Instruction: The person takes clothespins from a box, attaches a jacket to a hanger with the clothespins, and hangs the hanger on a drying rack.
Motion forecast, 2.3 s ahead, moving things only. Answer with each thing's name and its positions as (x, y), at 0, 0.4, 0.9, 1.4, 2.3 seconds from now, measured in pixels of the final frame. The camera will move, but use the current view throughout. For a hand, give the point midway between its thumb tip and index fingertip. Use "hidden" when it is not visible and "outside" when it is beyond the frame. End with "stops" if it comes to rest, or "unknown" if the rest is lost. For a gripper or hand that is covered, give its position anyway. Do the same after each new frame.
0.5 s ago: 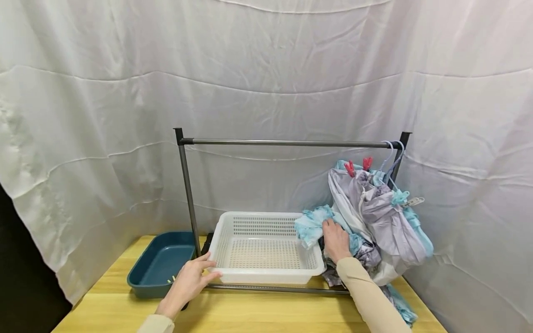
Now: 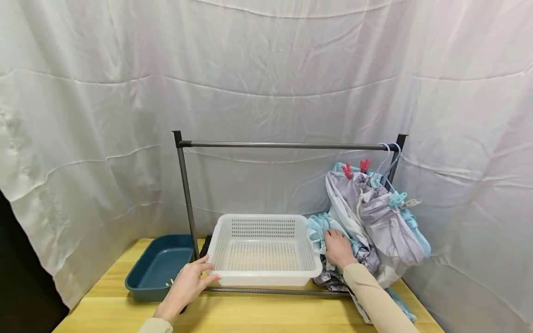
right hand: (326, 239) (318, 242) (327, 249) (324, 255) (316, 239)

